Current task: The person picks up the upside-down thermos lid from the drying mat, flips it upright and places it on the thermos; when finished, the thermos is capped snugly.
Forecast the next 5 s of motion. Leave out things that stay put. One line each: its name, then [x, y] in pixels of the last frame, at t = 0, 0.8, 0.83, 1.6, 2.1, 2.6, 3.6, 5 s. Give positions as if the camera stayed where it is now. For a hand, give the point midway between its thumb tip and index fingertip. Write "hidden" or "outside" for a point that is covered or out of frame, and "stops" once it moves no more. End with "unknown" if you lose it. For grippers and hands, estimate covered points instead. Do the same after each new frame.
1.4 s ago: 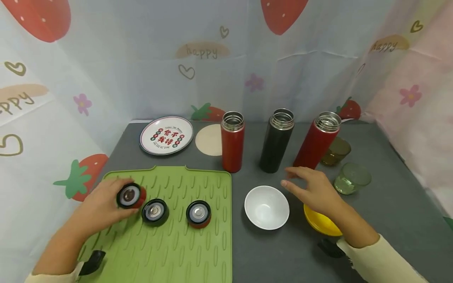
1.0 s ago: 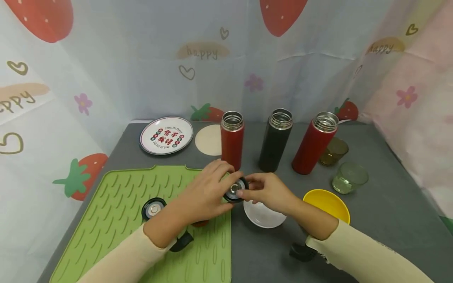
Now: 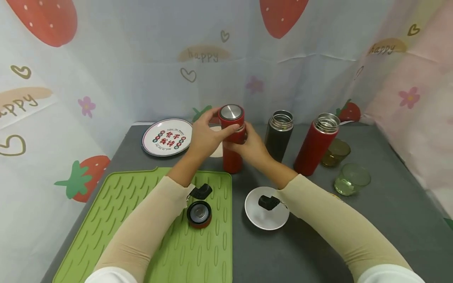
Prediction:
left hand: [228, 118] [222, 115] [223, 114] [227, 114] [232, 115] [218, 112] [231, 115] [230, 117]

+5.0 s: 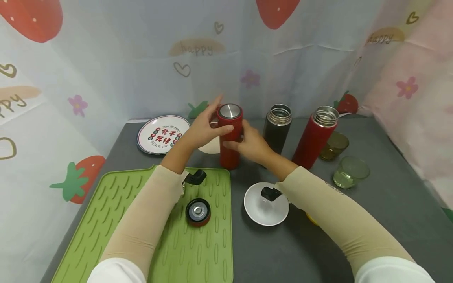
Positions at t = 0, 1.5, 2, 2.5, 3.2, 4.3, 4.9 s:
black thermos lid: hidden hidden [154, 210] [161, 205] [270, 157] [280, 111] [283, 111]
left hand: [227, 113] [225, 117] [162, 204] [163, 202] [259, 160] [275, 112] [276, 107]
right hand: [226, 133] [227, 134] [227, 134] [240, 153] [266, 157] [268, 131] [270, 132]

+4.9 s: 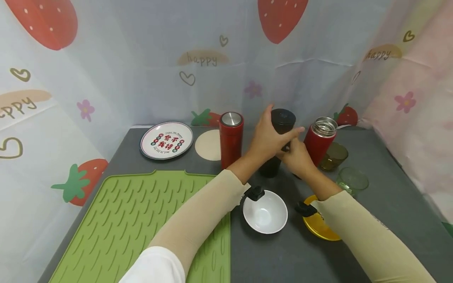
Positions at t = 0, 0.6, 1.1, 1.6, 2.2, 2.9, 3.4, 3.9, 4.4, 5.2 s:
red thermos lid with steel top: [198, 217] [198, 217] [198, 217] [198, 217] [198, 217] [198, 217] [198, 217] [198, 217] [200, 215] [261, 163]
left hand: [276, 115] [276, 114] [270, 119] [264, 120] [274, 120] [277, 118] [274, 122] [216, 183] [197, 210] [253, 164]
right hand: [270, 140] [270, 139] [271, 139] [269, 139] [270, 139] [269, 140] [269, 140] [268, 137] [269, 138] [259, 164]

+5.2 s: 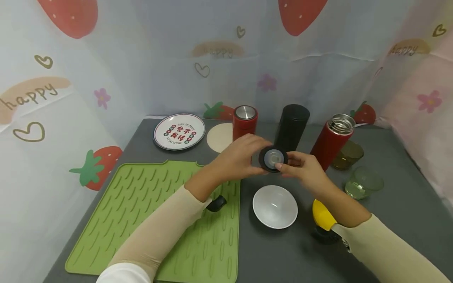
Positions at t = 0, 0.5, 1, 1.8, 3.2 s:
red thermos lid with steel top: [273, 159] [314, 151] [345, 118] stops
left hand: [264, 160] [302, 152] [334, 120] [332, 119] [338, 116]
right hand: [271, 160] [313, 151] [327, 135] [325, 140] [326, 142]

